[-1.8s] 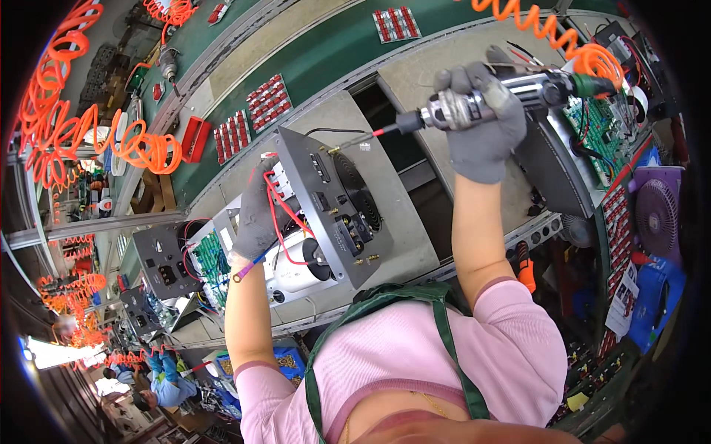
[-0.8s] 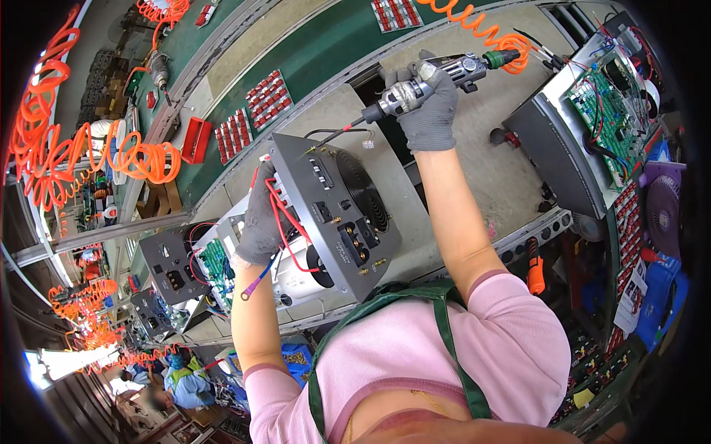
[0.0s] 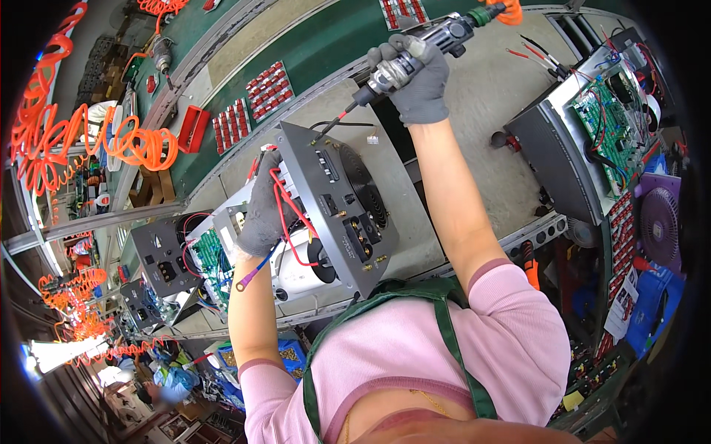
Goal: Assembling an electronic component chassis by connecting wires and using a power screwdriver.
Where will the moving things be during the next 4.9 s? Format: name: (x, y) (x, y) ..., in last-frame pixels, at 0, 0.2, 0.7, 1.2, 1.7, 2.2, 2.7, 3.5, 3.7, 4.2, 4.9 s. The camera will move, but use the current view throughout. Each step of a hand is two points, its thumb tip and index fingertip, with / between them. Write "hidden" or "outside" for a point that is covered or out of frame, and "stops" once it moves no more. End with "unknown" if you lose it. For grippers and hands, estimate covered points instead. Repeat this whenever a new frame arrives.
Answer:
pneumatic power screwdriver: (411, 59) (420, 63) (426, 76) (428, 81) (427, 78) (430, 81) (432, 79) (440, 71) (470, 77) (491, 91) (421, 113)
left hand: (317, 192)/(297, 156) (318, 195)/(297, 157) (318, 196)/(297, 158) (318, 190)/(296, 153) (316, 189)/(296, 156) (314, 195)/(296, 160) (320, 190)/(298, 157) (290, 203)/(264, 164) (267, 268)/(261, 264) (264, 279)/(260, 263) (236, 252)/(239, 227)
right hand: (416, 47)/(404, 29) (416, 50)/(409, 41) (423, 59)/(414, 49) (426, 64)/(421, 53) (423, 61)/(420, 52) (426, 62)/(420, 55) (431, 59)/(424, 50) (450, 56)/(441, 47) (479, 59)/(472, 48) (528, 82)/(499, 39) (442, 82)/(423, 72)

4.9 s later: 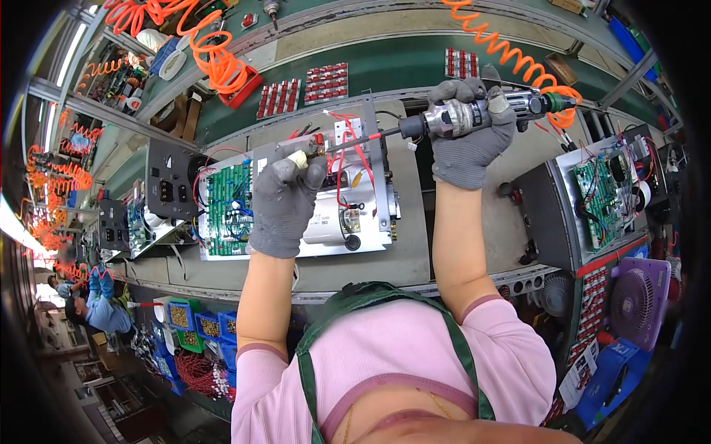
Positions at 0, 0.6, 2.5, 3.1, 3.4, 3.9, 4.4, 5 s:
pneumatic power screwdriver: (480, 113) (482, 114) (496, 148) (486, 146) (483, 143) (476, 145) (481, 145) (479, 152)
small brass screw: (321, 152) (321, 148) (383, 156) (387, 157) (389, 156) (375, 162) stops
left hand: (294, 162)/(304, 146) (314, 161)/(318, 143) (313, 144)/(306, 95) (347, 149)/(347, 124) (348, 147)/(347, 124) (349, 151)/(344, 124) (352, 151)/(347, 123) (345, 158)/(336, 126)
right hand: (498, 98)/(488, 91) (498, 99)/(492, 90) (504, 135)/(499, 122) (490, 136)/(481, 132) (484, 137)/(477, 125) (485, 132)/(478, 119) (488, 135)/(484, 118) (486, 139)/(481, 127)

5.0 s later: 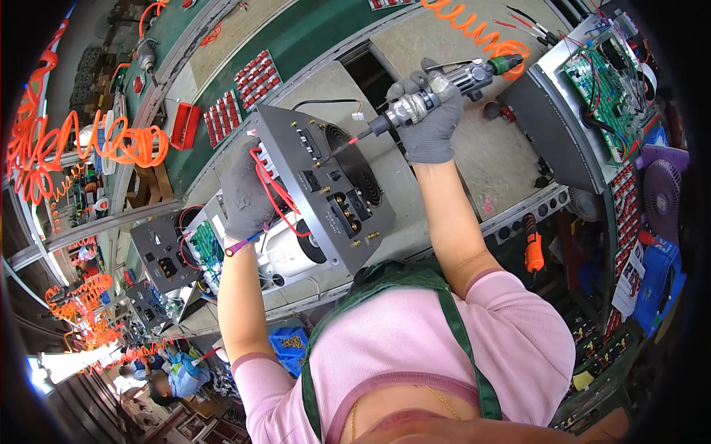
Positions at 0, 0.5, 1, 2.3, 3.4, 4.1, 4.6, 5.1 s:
pneumatic power screwdriver: (437, 94) (438, 93) (436, 90) (434, 93) (443, 96) (472, 242) (494, 234) hidden
metal electronics chassis with circuit board: (287, 204) (286, 205) (285, 208) (284, 210) (273, 217) (287, 201) (275, 227) (257, 217)
left hand: (287, 174)/(264, 143) (288, 171)/(263, 141) (287, 170)/(264, 143) (287, 170)/(266, 143) (294, 170)/(269, 137) (255, 177)/(243, 137) (302, 198)/(296, 154) (304, 304)/(303, 291)
right hand: (438, 76)/(426, 61) (443, 80)/(422, 79) (440, 80)/(424, 62) (438, 85)/(425, 62) (448, 78)/(438, 59) (469, 233)/(467, 218) (476, 236)/(482, 224) (473, 234)/(474, 222)

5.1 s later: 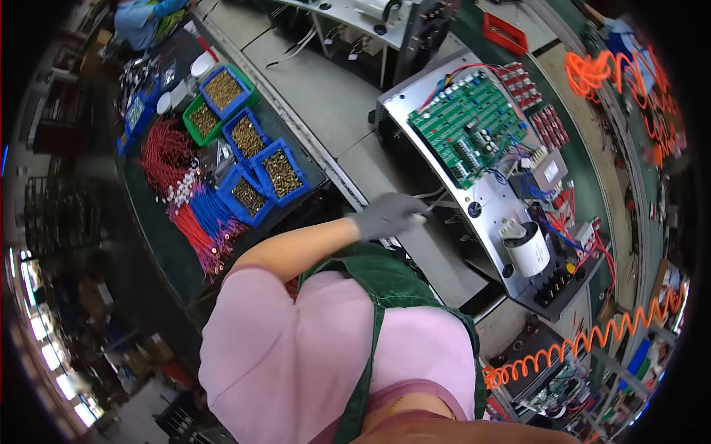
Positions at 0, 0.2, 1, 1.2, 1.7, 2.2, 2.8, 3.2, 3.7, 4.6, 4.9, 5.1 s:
red wire with ring terminals: hidden hidden hidden hidden hidden hidden (159, 215) (219, 171) (266, 151) (505, 251) (481, 275) (498, 272)
blue wire with ring terminals: hidden hidden hidden hidden hidden hidden (166, 215) (213, 144) (269, 146) (528, 255) (502, 295) (509, 288)
brass bolt: hidden hidden hidden hidden hidden hidden hidden (273, 143) (304, 132) (544, 276) (533, 284) (532, 284)
left hand: (419, 224)/(423, 214) (345, 207)/(346, 201) (270, 210)/(272, 207) (269, 208)/(270, 205) (220, 208)/(211, 208) (199, 219)/(193, 224) (167, 224)/(163, 224) (220, 155)/(226, 152) (270, 136)/(284, 132) (510, 262)/(522, 255) (504, 270)/(511, 263) (503, 289)/(507, 275)
right hand: (444, 326)/(448, 322) (447, 322)/(450, 318) (310, 187)/(305, 180) (284, 174)/(283, 169) (281, 168)/(286, 170) (280, 168)/(279, 167) (276, 155)/(274, 149) (275, 146)/(276, 141) (309, 132)/(304, 128) (541, 282)/(541, 263) (529, 288)/(522, 272) (528, 289)/(524, 269)

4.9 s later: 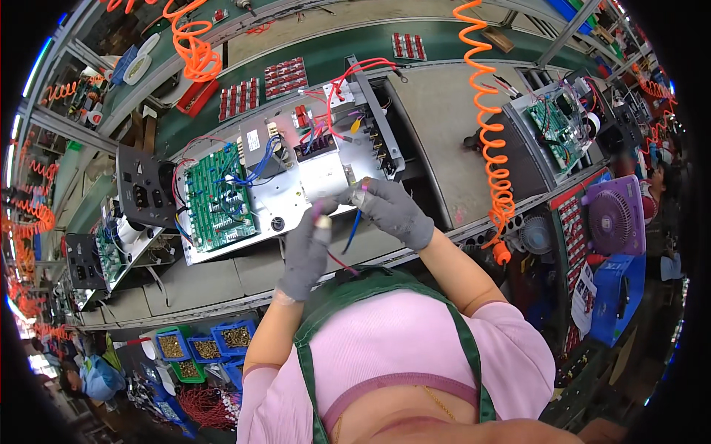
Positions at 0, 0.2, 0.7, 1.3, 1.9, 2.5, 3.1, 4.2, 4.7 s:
red wire with ring terminals: (324, 246) (329, 227) (312, 228) (313, 224) (331, 240) (325, 179) (337, 186) (341, 156) (308, 116)
blue wire with ring terminals: (354, 228) (348, 219) (337, 222) (332, 218) (341, 222) (394, 264) (385, 265) (361, 247) (358, 246)
brass bolt: (358, 185) (357, 186) (356, 188) (355, 191) (367, 190) (379, 189) (357, 189) (359, 166) hidden
left hand: (326, 221)/(330, 206) (344, 227)/(345, 211) (337, 235)/(335, 228) (333, 230)/(331, 223) (344, 236)/(342, 224) (326, 178)/(348, 166) (325, 182)/(352, 175) (345, 166)/(353, 151) (347, 145)/(336, 137)
right hand: (355, 194)/(342, 195) (348, 202)/(331, 198) (362, 192)/(362, 179) (358, 196)/(354, 182) (347, 202)/(348, 189) (378, 202)/(378, 187) (362, 198)/(365, 180) (358, 186)/(364, 175) (354, 174)/(356, 169)

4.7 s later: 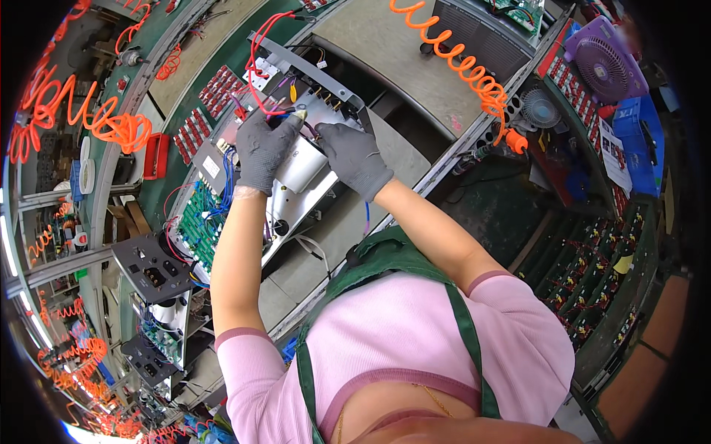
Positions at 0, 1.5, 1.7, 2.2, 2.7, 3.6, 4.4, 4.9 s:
blue wire with ring terminals: (368, 208) (340, 189) (351, 192) (345, 192) (348, 190) (350, 196) (343, 190) (344, 194)
right hand: (325, 139)/(324, 133) (321, 127)/(321, 130) (318, 127)/(323, 128) (322, 125)/(322, 132) (317, 125)/(323, 127) (326, 135)/(321, 127) (321, 128)/(319, 132) (323, 128)/(320, 130)

